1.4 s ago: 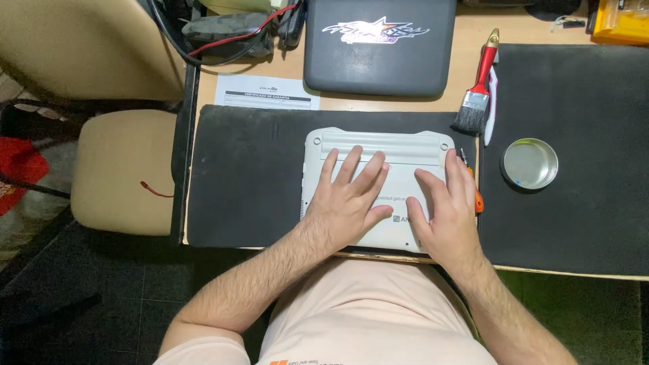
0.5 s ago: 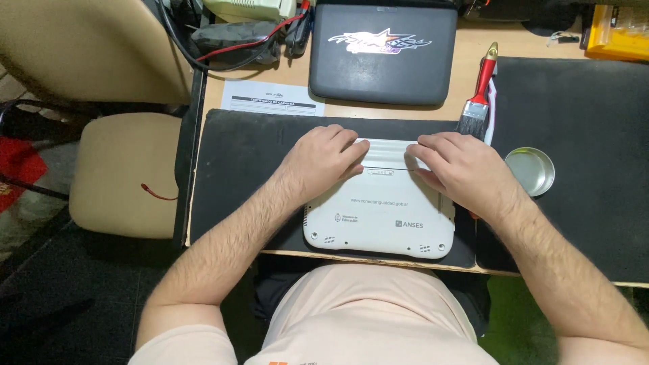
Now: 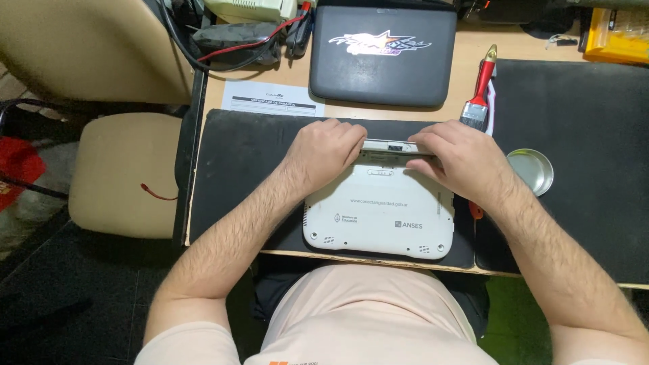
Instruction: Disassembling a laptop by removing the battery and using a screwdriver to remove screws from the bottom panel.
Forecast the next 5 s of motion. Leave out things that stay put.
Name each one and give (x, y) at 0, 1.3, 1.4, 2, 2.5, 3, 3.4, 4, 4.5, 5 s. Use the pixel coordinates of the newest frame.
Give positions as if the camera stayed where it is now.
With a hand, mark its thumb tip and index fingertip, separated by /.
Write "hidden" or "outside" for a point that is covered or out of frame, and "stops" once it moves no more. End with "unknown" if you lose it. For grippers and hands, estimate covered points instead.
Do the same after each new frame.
laptop battery: (385, 147) (245, 91) (249, 90) (249, 86) (250, 80) stops
orange-handled screwdriver: (475, 209) (475, 209) (475, 209) (475, 209) (475, 209) (475, 209) (475, 209) (506, 185) (490, 125) (447, 129)
left hand: (363, 140)/(357, 140) (261, 106)/(263, 77) (260, 101)/(266, 74) (288, 120)/(276, 98) (291, 122)/(275, 93) (293, 123)/(275, 92) (271, 119)/(283, 112) (334, 137)/(324, 139) (338, 155)/(361, 146) (357, 145)/(363, 145)
right hand: (409, 159)/(414, 141) (376, 151)/(366, 144) (376, 152)/(366, 145) (376, 157)/(366, 145) (375, 159)/(366, 146) (374, 161)/(366, 149) (479, 171)/(483, 171) (498, 195)/(494, 181) (462, 124)/(457, 109) (423, 141)/(436, 127)

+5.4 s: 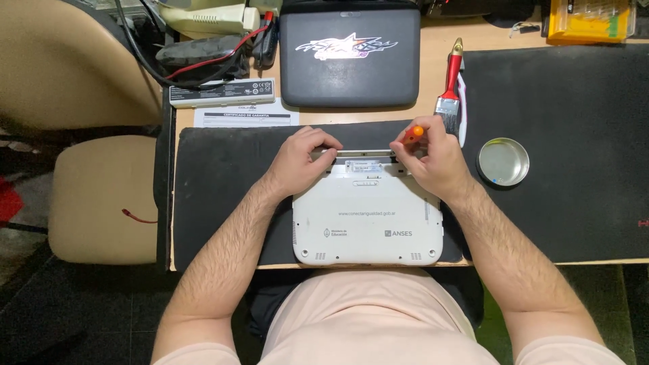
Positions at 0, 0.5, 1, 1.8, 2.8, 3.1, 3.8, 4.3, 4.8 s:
orange-handled screwdriver: (411, 138) (408, 144) (407, 155) (423, 156) (415, 156) (415, 155) (413, 149) (433, 140) (548, 137)
left hand: (334, 151)/(340, 149) (333, 149)/(339, 148) (333, 150)/(338, 148) (332, 150)/(338, 150) (332, 150)/(338, 148) (333, 149)/(337, 147) (332, 149)/(336, 147) (333, 149)/(336, 147) (326, 144)/(327, 149)
right hand: (396, 147)/(410, 129) (396, 152)/(408, 135) (396, 153)/(396, 145) (412, 157)/(411, 148) (417, 145)/(398, 139) (416, 149)/(410, 147) (402, 154)/(405, 136) (433, 135)/(424, 122) (513, 142)/(516, 143)

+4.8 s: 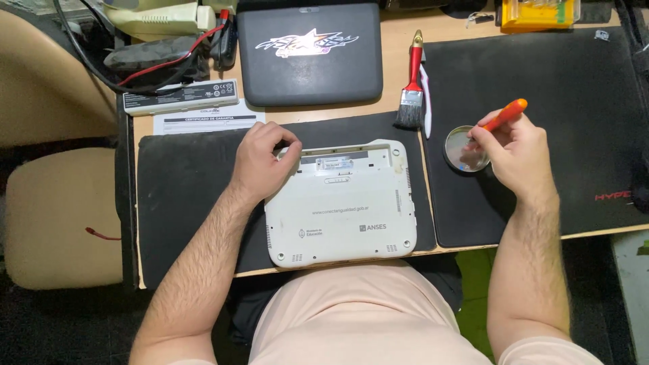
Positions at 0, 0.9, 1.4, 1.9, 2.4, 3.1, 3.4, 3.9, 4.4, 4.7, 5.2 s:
orange-handled screwdriver: (497, 123) (475, 137) (391, 133) (316, 142) (313, 146) (312, 161) (316, 156) (316, 155) (314, 148) (317, 149) (319, 141)
round metal tin: (469, 149) (454, 152) (447, 152) stops
right hand: (475, 129)/(478, 130) (443, 170)/(457, 126) (382, 143)/(386, 147) (315, 148)/(310, 128) (312, 151)/(309, 138) (305, 171)/(313, 157) (310, 169)/(314, 145) (310, 166)/(315, 151) (318, 146)/(302, 147) (314, 150)/(308, 148) (314, 148)/(308, 134)

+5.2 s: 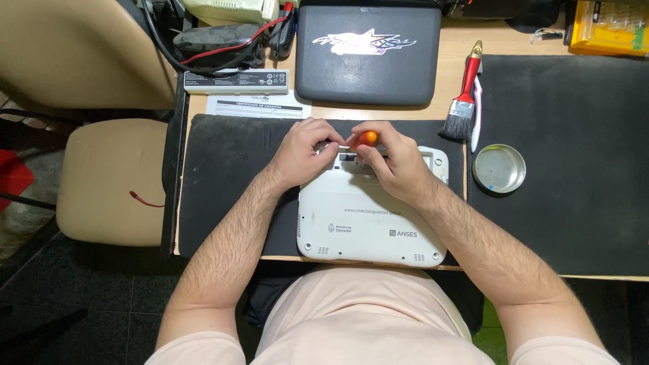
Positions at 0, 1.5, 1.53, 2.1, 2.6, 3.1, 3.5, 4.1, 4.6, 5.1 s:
orange-handled screwdriver: (365, 140) (556, 142) (561, 143) (520, 148) (407, 148) (408, 148) (403, 156) (407, 155) (409, 153) (411, 151)
right hand: (359, 146)/(355, 132) (536, 133)/(519, 142) (537, 135)/(523, 144) (497, 150)/(488, 152) (399, 153)/(406, 131) (400, 156)/(404, 133) (403, 153)/(395, 140) (416, 145)/(402, 149) (417, 150)/(412, 130) (404, 155)/(413, 142)

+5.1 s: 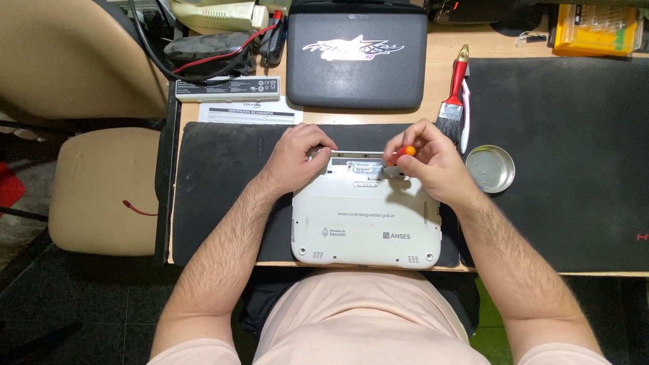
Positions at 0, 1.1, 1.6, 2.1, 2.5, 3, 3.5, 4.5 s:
orange-handled screwdriver: (403, 153) (421, 138) (536, 121) (454, 145) (437, 150) (434, 150) (433, 155) (441, 156)
right hand: (396, 157)/(404, 143) (422, 136)/(418, 126) (509, 127)/(518, 131) (431, 154)/(445, 135) (422, 157)/(437, 140) (420, 158)/(439, 132) (441, 147)/(435, 128) (440, 161)/(443, 140)

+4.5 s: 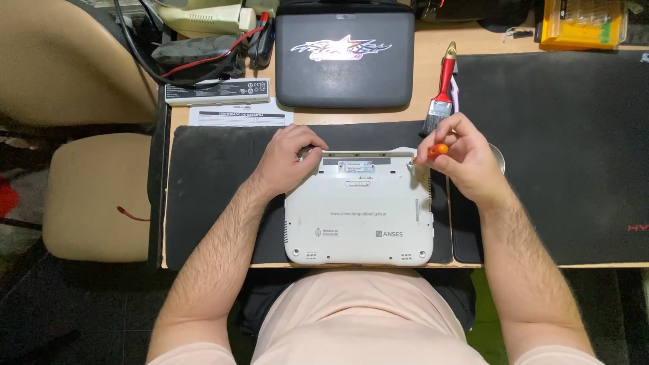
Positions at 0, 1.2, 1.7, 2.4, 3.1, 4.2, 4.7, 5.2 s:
orange-handled screwdriver: (432, 152) (428, 151) (419, 147) (427, 143) (430, 153) (436, 139) (534, 120) (527, 115)
right hand: (431, 158)/(434, 136) (427, 153)/(422, 147) (429, 146)/(409, 127) (417, 148)/(416, 123) (411, 164)/(428, 149) (424, 142)/(432, 123) (511, 122)/(508, 132) (510, 109)/(508, 127)

